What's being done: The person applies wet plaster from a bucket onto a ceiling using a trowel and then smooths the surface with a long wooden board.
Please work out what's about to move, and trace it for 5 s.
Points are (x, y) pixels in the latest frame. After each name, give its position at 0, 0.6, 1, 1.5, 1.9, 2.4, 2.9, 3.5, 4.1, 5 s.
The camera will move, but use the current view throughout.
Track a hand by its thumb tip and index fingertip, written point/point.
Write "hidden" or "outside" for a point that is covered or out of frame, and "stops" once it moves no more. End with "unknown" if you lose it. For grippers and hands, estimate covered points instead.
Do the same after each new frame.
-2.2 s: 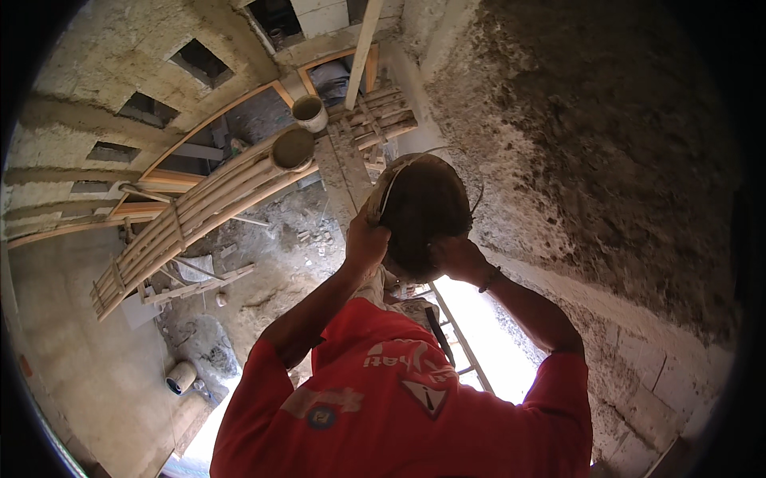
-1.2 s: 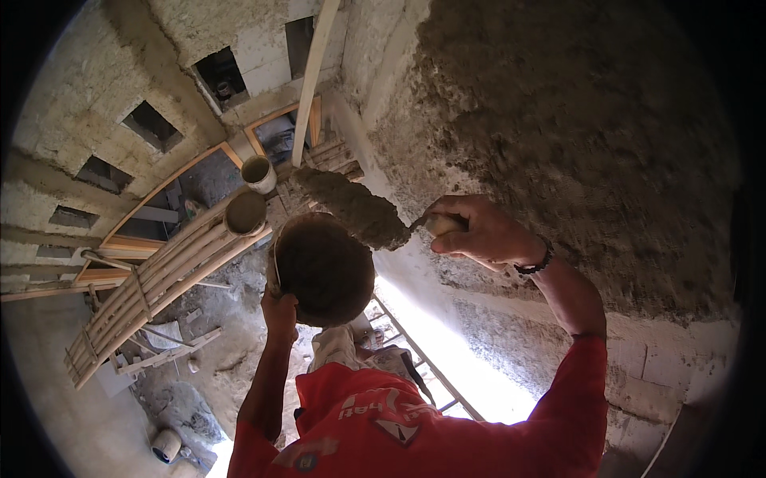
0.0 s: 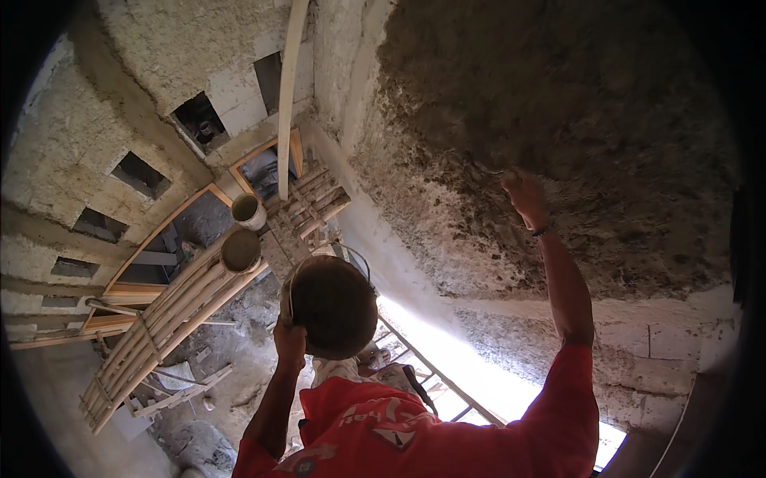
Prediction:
dark plaster bucket with wire handle: (329, 307) (322, 317) (343, 311) (412, 295) (439, 301) (453, 315) (435, 311) (403, 335) (411, 341) (479, 338)
pointed steel trowel with wooden handle: (482, 158) (388, 271) (458, 206) (428, 296) (434, 317) (467, 317) (478, 323) (561, 305) (504, 331) (464, 349)
left hand: (301, 331)/(298, 311) (296, 341)/(292, 324) (315, 332)/(310, 308) (376, 305)/(380, 274) (404, 310)/(409, 282) (418, 320)/(425, 296) (399, 325)/(403, 294) (370, 355)/(366, 328) (382, 360)/(377, 333) (452, 340)/(456, 316)
right hand: (506, 181)/(512, 169) (484, 283)/(468, 240) (504, 239)/(501, 219) (454, 314)/(453, 307) (451, 343)/(448, 331) (481, 349)/(484, 335) (499, 354)/(502, 338) (596, 331)/(597, 314) (521, 357)/(521, 344) (470, 369)/(469, 361)

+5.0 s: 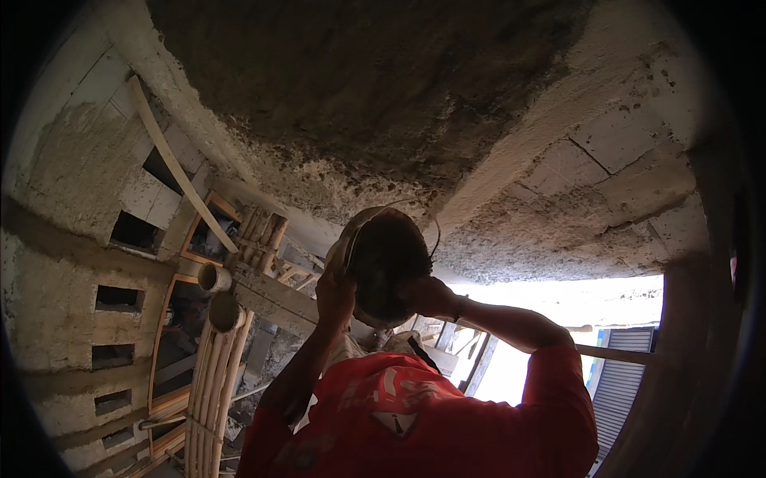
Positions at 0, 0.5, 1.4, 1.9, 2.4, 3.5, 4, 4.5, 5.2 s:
dark plaster bucket with wire handle: (381, 266) (382, 261) (373, 281) (352, 291) (339, 300) (337, 308) (338, 306) (345, 308) (348, 300)
pointed steel trowel with wooden handle: (389, 284) (404, 263) (606, 77) (501, 134) (581, 98) (472, 135) (536, 110) (659, 220) (396, 270)
left hand: (349, 282)/(345, 259) (345, 280)/(343, 256) (344, 296)/(339, 284) (323, 307)/(316, 292) (314, 318)/(307, 309) (313, 334)/(303, 321) (311, 326)/(303, 316) (317, 327)/(309, 317) (322, 319)/(311, 298)
right hand: (408, 300)/(402, 293) (437, 280)/(435, 274) (641, 115)/(629, 98) (540, 159)/(536, 140) (628, 128)/(622, 101) (492, 164)/(488, 148) (580, 147)/(578, 129) (664, 172)/(663, 140) (442, 277)/(428, 259)

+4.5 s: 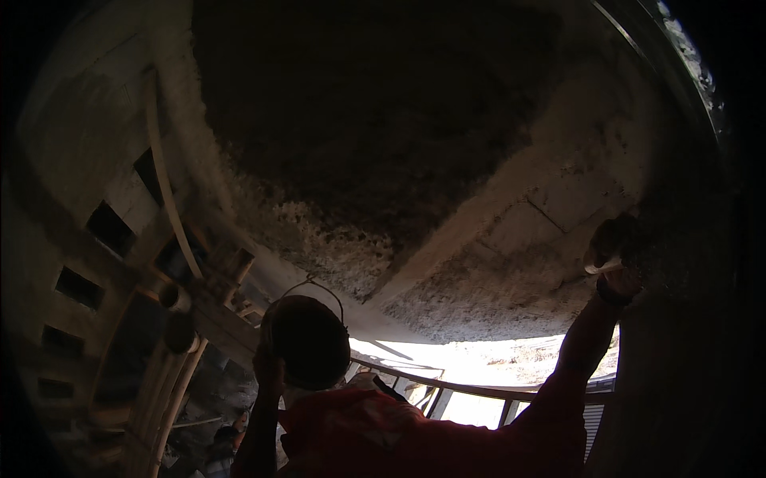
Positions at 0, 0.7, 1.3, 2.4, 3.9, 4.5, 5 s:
dark plaster bucket with wire handle: (306, 342) (312, 331) (307, 315) (297, 281) (234, 329) (239, 328) (224, 346)
pointed steel trowel with wooden handle: (602, 253) (362, 306) (333, 308) (320, 286) (413, 170) (474, 136) (210, 261)
left hand: (278, 356)/(270, 345) (285, 346)/(276, 325) (279, 326)/(273, 300) (262, 297)/(262, 274) (210, 351)/(205, 342) (210, 346)/(205, 338) (209, 370)/(200, 360)
right hand: (606, 213)/(606, 187) (404, 314)/(392, 297) (375, 306)/(360, 301) (353, 294)/(351, 284) (419, 203)/(418, 193) (496, 156)/(495, 142) (269, 249)/(249, 226)

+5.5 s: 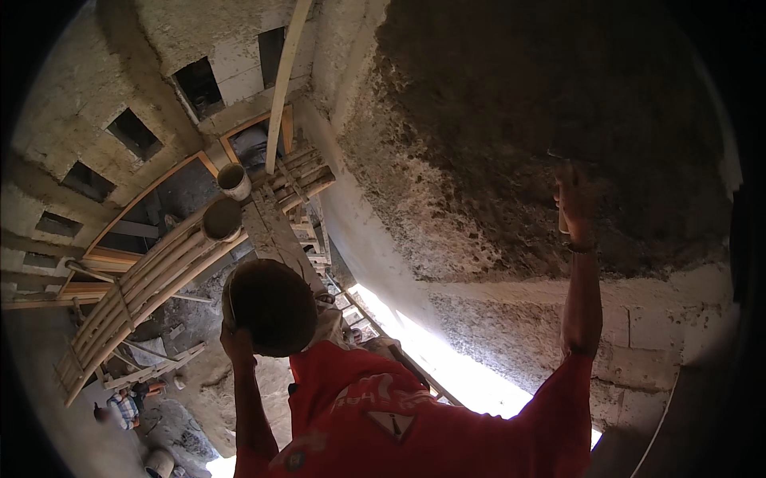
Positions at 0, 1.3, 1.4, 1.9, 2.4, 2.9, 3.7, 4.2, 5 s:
dark plaster bucket with wire handle: (269, 307) (374, 239) (373, 234) (385, 236) (366, 219) (327, 148) (225, 182) (264, 148) (320, 118)
pointed steel trowel with wooden handle: (560, 158) (368, 260) (373, 260) (394, 263) (363, 246) (340, 164) (394, 43) (319, 148) (341, 144)
left hand: (243, 327)/(238, 312) (343, 243)/(341, 213) (342, 237)/(342, 206) (360, 234)/(359, 204) (329, 222)/(333, 198) (294, 155)/(298, 137) (198, 194)/(198, 184) (235, 158)/(238, 147) (295, 118)/(299, 98)
right hand: (548, 177)/(548, 166) (393, 271)/(388, 264) (399, 277)/(394, 272) (414, 273)/(413, 270) (385, 269)/(386, 259) (360, 185)/(366, 179) (400, 52)/(404, 57) (345, 146)/(345, 148) (368, 150)/(370, 144)

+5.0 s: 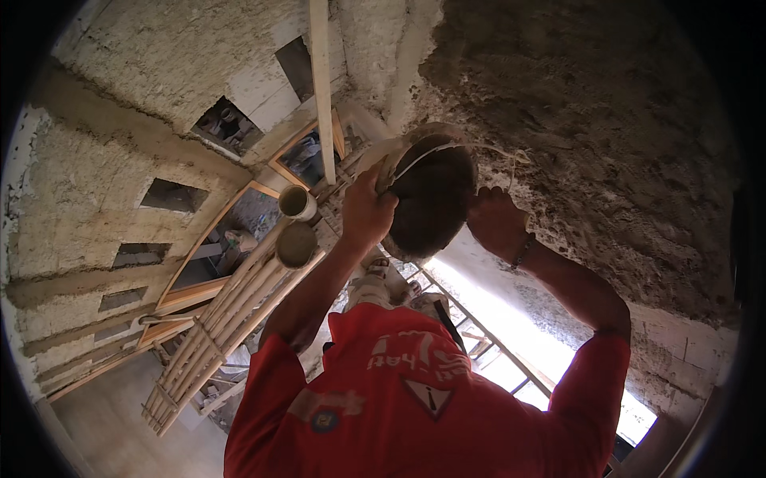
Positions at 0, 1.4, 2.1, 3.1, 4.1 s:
dark plaster bucket with wire handle: (423, 191) (320, 194) (325, 209) (303, 242) (316, 263)
pointed steel trowel with wooden handle: (445, 208) (379, 174) (464, 188) (493, 119) (564, 147)
left hand: (393, 197)/(386, 164) (296, 217)/(293, 201) (297, 230)/(295, 214) (276, 271)/(269, 247) (291, 290)/(282, 265)
right hand: (477, 214)/(477, 204) (431, 196)/(427, 169) (490, 199)/(492, 196) (503, 143)/(513, 132) (559, 160)/(557, 151)

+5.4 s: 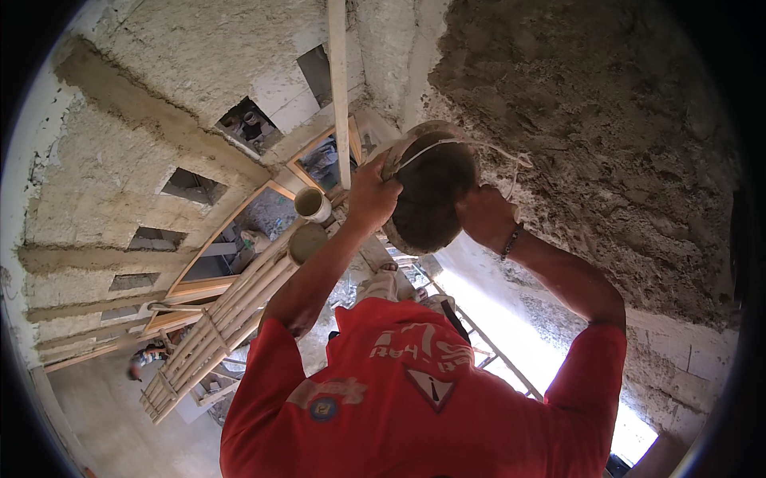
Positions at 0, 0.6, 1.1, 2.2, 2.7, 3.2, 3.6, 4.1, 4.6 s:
dark plaster bucket with wire handle: (429, 186) (428, 195) (407, 179) (314, 234) (390, 197) (396, 206) (361, 205) (285, 243) (287, 257)
pointed steel trowel with wooden handle: (445, 197) (430, 219) (433, 197) (487, 125) (457, 172) (454, 172) (424, 164) (445, 111) (478, 113)
left hand: (393, 185)/(397, 157) (399, 199)/(396, 177) (371, 193)/(371, 172) (294, 256)/(287, 241) (350, 217)/(348, 196) (350, 206)/(351, 209) (316, 215)/(316, 208) (254, 260)/(250, 259) (257, 271)/(253, 281)
right hand: (468, 212)/(469, 207) (450, 248)/(457, 231) (458, 227)/(462, 210) (476, 141)/(485, 137) (451, 193)/(459, 191) (453, 204)/(462, 192) (429, 191)/(435, 184) (453, 131)/(460, 126) (482, 136)/(488, 124)

